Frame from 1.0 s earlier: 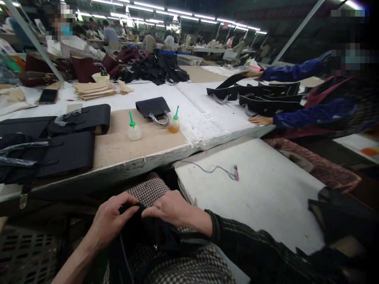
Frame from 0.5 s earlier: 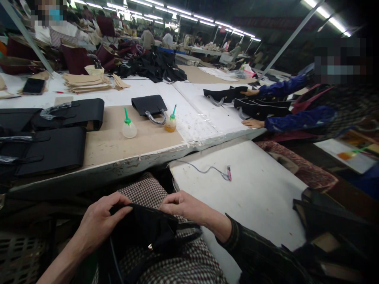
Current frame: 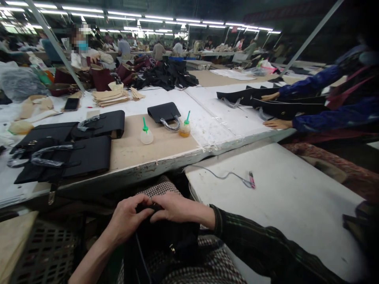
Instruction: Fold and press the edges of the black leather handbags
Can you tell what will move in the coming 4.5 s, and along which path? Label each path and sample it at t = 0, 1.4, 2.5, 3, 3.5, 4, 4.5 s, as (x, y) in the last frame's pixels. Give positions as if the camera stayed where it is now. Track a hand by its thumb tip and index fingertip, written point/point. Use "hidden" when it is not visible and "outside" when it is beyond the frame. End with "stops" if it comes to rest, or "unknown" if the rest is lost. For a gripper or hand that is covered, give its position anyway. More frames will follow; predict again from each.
black leather handbag: (166, 239) (168, 245) (139, 225) (148, 230) (157, 235) (154, 259) (143, 264)
left hand: (152, 208)/(152, 207) (149, 214)/(148, 222) (144, 217)/(132, 233) (121, 233)/(123, 213) (135, 255)/(133, 245) (140, 255)/(134, 255) (122, 267)/(114, 254)
right hand: (151, 223)/(150, 210) (155, 214)/(157, 216) (140, 227)/(142, 228) unknown

